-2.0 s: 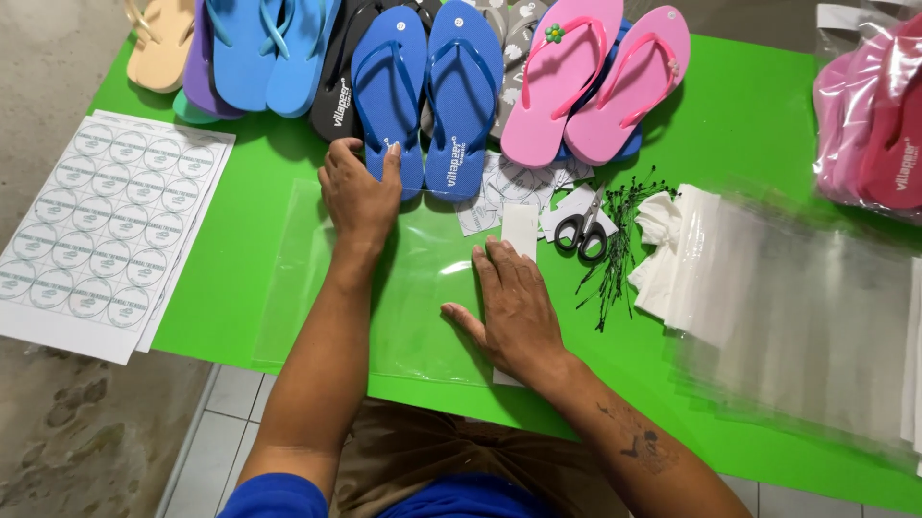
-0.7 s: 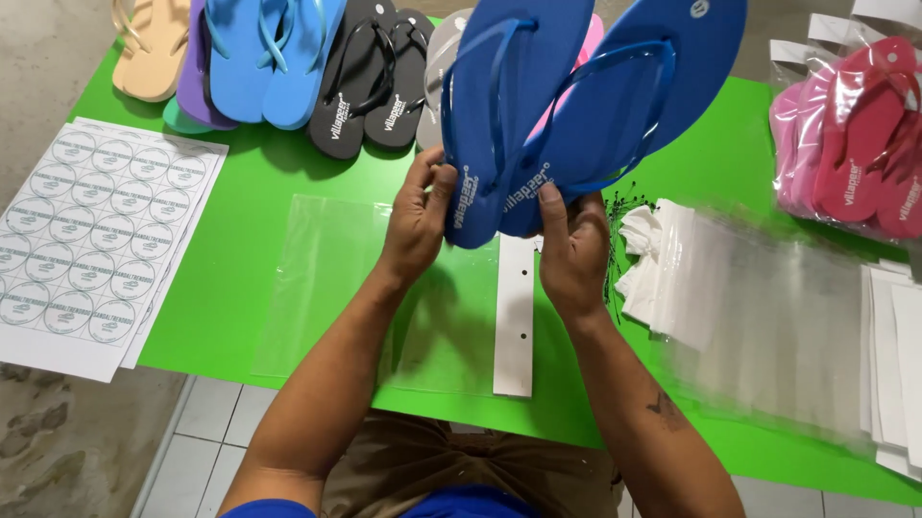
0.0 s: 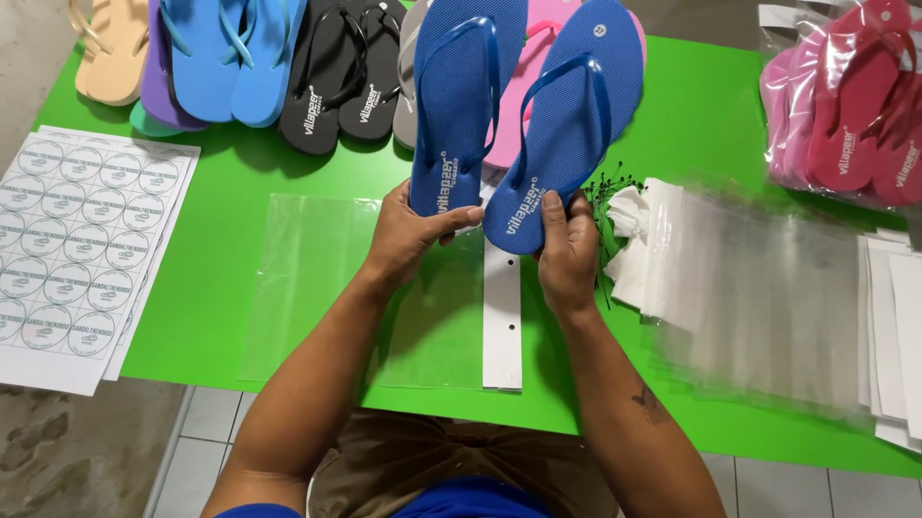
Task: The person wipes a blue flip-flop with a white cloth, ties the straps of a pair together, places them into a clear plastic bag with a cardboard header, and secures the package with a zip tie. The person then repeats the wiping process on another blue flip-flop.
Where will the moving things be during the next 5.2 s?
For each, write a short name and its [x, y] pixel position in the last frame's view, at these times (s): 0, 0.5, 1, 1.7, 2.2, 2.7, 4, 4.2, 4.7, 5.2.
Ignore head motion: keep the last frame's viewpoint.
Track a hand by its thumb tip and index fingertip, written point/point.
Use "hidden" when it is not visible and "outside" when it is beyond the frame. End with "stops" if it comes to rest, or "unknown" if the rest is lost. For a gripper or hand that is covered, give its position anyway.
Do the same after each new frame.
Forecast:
blue flip-flop: [461, 94] [469, 100] [505, 136] [574, 152] [567, 147] [549, 158] [661, 209] [716, 237] [700, 269] [675, 268]
blue flip-flop: [572, 122] [567, 122] [570, 197] [550, 248] [546, 243] [538, 247] [620, 284] [671, 312] [663, 350] [655, 355]
left hand: [482, 216]/[453, 199] [485, 224]/[455, 205] [473, 259]/[456, 220] [457, 182]/[457, 164] [465, 182]/[461, 183] [457, 174]/[459, 184] [490, 220]/[463, 188] [536, 311]/[482, 224] [529, 298]/[484, 223] [473, 295]/[461, 231]
right hand: [555, 192]/[543, 202] [543, 199]/[532, 214] [676, 180]/[616, 153] [676, 172]/[662, 191] [680, 174]/[657, 184] [663, 177]/[640, 190] [747, 249]/[735, 244] [809, 288]/[796, 275] [798, 309]/[784, 298] [780, 302]/[755, 291]

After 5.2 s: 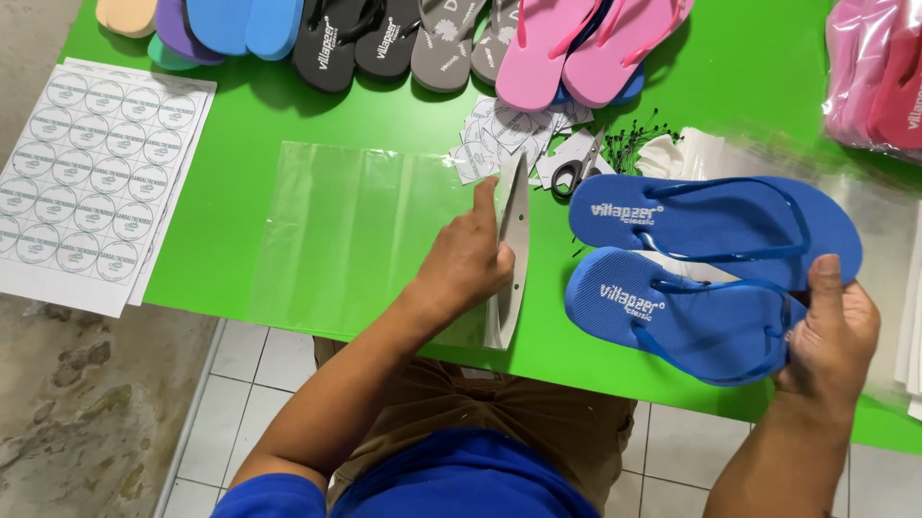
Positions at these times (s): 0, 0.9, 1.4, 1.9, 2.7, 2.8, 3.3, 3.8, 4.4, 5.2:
blue flip-flop: [716, 226] [625, 203] [533, 224] [516, 212] [512, 211] [525, 207] [501, 204] [484, 202] [486, 189] [437, 180]
blue flip-flop: [684, 317] [593, 295] [534, 308] [502, 288] [484, 290] [499, 285] [464, 277] [444, 278] [464, 255] [429, 249]
clear plastic bag with white header: [396, 245] [368, 213] [346, 211] [353, 209] [379, 210] [397, 200] [372, 202] [389, 204] [424, 204] [445, 234]
left hand: [494, 246]/[485, 180] [489, 236]/[489, 172] [480, 240]/[491, 169] [471, 282]/[484, 215] [497, 250]/[521, 193] [474, 271]/[495, 213] [485, 249]/[494, 183] [505, 242]/[540, 181] [493, 310]/[523, 259] [578, 323]/[605, 261]
right hand: [834, 263]/[806, 254] [709, 223]/[691, 225] [583, 289]/[624, 225] [561, 290]/[616, 233] [566, 266]/[574, 261] [580, 264]/[587, 265] [567, 270]/[559, 264] [558, 270]/[543, 268] [563, 269]/[544, 276] [505, 239]/[499, 243]

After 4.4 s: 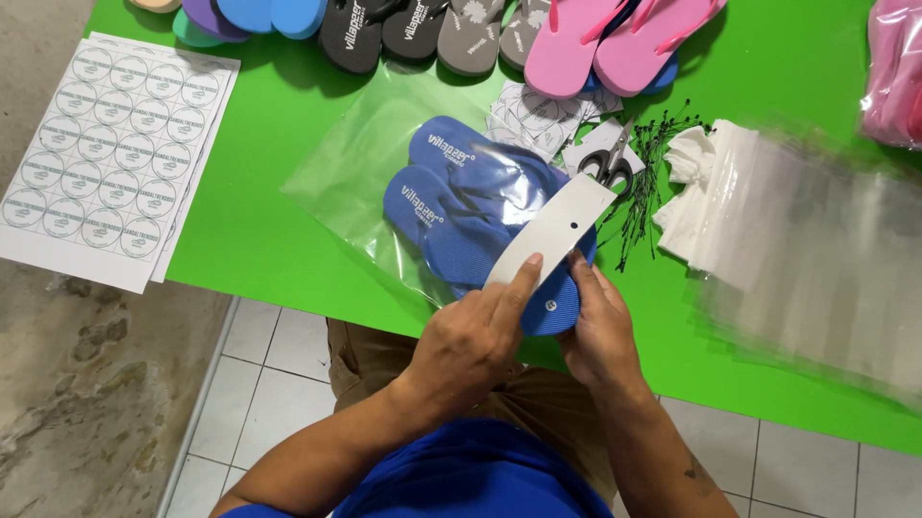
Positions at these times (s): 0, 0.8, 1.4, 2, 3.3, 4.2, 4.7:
blue flip-flop: [501, 180] [453, 171] [458, 171] [452, 179] [447, 171] [460, 161] [458, 163]
blue flip-flop: [478, 248] [443, 240] [449, 251] [448, 261] [438, 249] [437, 240] [427, 225]
clear plastic bag with white header: [444, 194] [470, 227] [480, 229] [478, 232] [475, 228] [482, 218] [473, 219]
left hand: [510, 303]/[542, 252] [598, 318]/[628, 256] [382, 164]/[392, 143] [376, 190]/[363, 136] [336, 146]/[336, 121] [387, 182]/[380, 136] [317, 183]/[298, 226]
right hand: [581, 263]/[560, 269] [522, 232]/[515, 236] [535, 263]/[530, 233] [534, 254]/[537, 241] [540, 299]/[525, 247] [504, 276]/[529, 200] [569, 310]/[575, 327]

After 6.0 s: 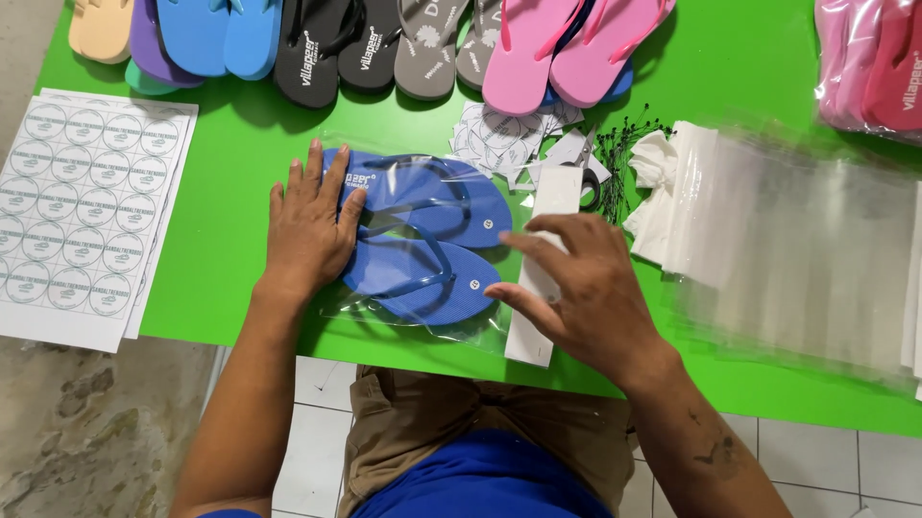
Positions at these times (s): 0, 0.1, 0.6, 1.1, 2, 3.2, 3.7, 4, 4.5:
small paper logo label: hidden hidden hidden hidden hidden [587, 180] [577, 192] [562, 206] [599, 222]
left hand: [362, 194]/[343, 151] [355, 196]/[333, 153] [284, 130]/[262, 79] [492, 153]/[466, 130] [493, 147]/[473, 117] [582, 165]/[568, 169] [561, 181]/[548, 191] [556, 188]/[536, 196] [434, 240]/[423, 227]
right hand: [493, 288]/[504, 235] [500, 279]/[512, 268] [631, 157]/[611, 192] [623, 163]/[612, 200] [617, 171]/[610, 206] [610, 174]/[602, 199] [609, 179]/[602, 186] [585, 202]/[587, 213] [633, 213]/[626, 229]

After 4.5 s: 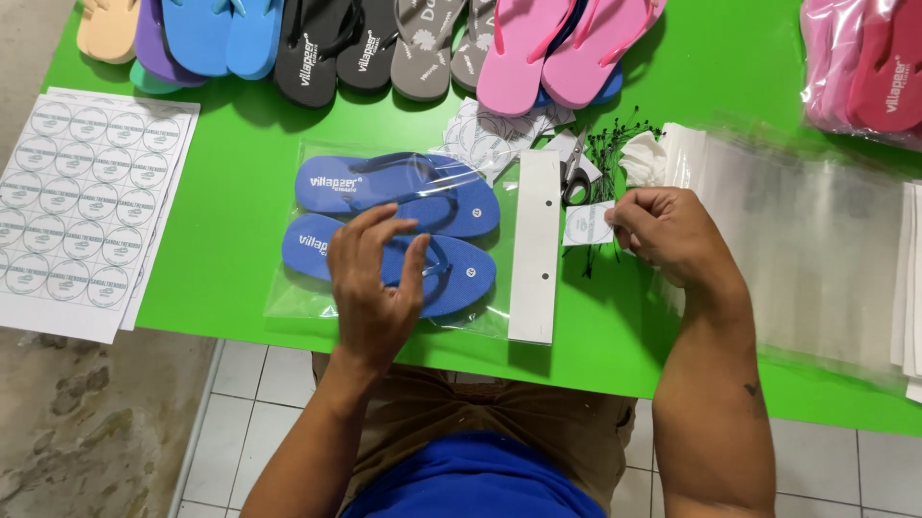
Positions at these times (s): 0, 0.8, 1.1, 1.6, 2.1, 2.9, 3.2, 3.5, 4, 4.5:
blue flip-flop: [399, 193] [399, 193] [399, 193] [399, 193] [408, 226] [444, 295] [441, 286] [440, 293] [438, 295] [429, 291]
blue flip-flop: [392, 266] [392, 266] [392, 266] [392, 266] [446, 296] [529, 301] [524, 292] [526, 295] [523, 300] [515, 299]
clear plastic bag with white header: [418, 239] [417, 243] [420, 240] [430, 246] [466, 252] [493, 282] [492, 277] [492, 279] [490, 279] [480, 278]
small paper logo label: [588, 224] [476, 240] [476, 244] [476, 244] [494, 231] [502, 215] [503, 211] [501, 213] [493, 214] [488, 213]
left hand: [423, 237]/[412, 224] [383, 278]/[365, 256] [389, 269]/[366, 248] [537, 161]/[514, 120] [509, 132]/[490, 146] [428, 166]/[423, 176] [425, 161]/[430, 169] [423, 160]/[422, 172] [438, 169]/[435, 181] [424, 150]/[427, 175]
right hand: [620, 216]/[614, 231] [508, 231]/[516, 246] [553, 213]/[555, 237] [549, 231]/[560, 220] [603, 182]/[585, 182] [587, 173]/[585, 196] [595, 170]/[588, 199] [592, 167]/[585, 196] [589, 170]/[580, 198] [595, 168]/[577, 197]

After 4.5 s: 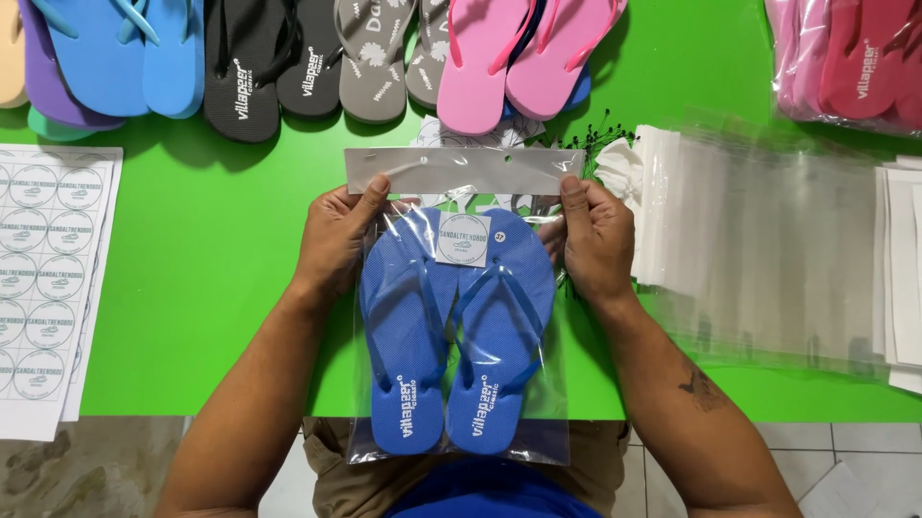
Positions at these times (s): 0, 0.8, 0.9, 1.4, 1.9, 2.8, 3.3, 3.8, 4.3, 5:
blue flip-flop: [406, 328] [394, 287] [378, 263] [363, 238] [405, 177] [671, 22] [667, 31] stops
blue flip-flop: [500, 331] [485, 264] [459, 217] [429, 165] [491, 109] [756, 13] [748, 36] stops
clear plastic bag with white header: [460, 305] [432, 249] [396, 212] [361, 177] [409, 123] [714, 13] [709, 30] stops
small paper logo label: [462, 239] [415, 186] [365, 154] [318, 129] [384, 52] outside outside stops
pink flip-flop: [562, 48] [562, 48] [562, 48] [562, 48] [562, 48] [562, 48] [562, 48] [562, 48] [562, 48] [589, 27]
left hand: [385, 174]/[391, 200] [313, 151]/[342, 171] [252, 143]/[296, 154] [208, 149]/[256, 149] [183, 171]/[249, 112] [254, 142]/[301, 117] [277, 142]/[310, 120] [333, 147]/[338, 154] [411, 138]/[411, 144] [550, 64]/[542, 63]
right hand: [572, 180]/[555, 211] [602, 191]/[510, 222] [614, 189]/[504, 220] [472, 278]/[470, 270] [521, 244]/[510, 228] [709, 64]/[706, 82] [757, 110]/[735, 126] [548, 231]/[545, 242] [517, 267]/[522, 274] [535, 269]/[535, 270]

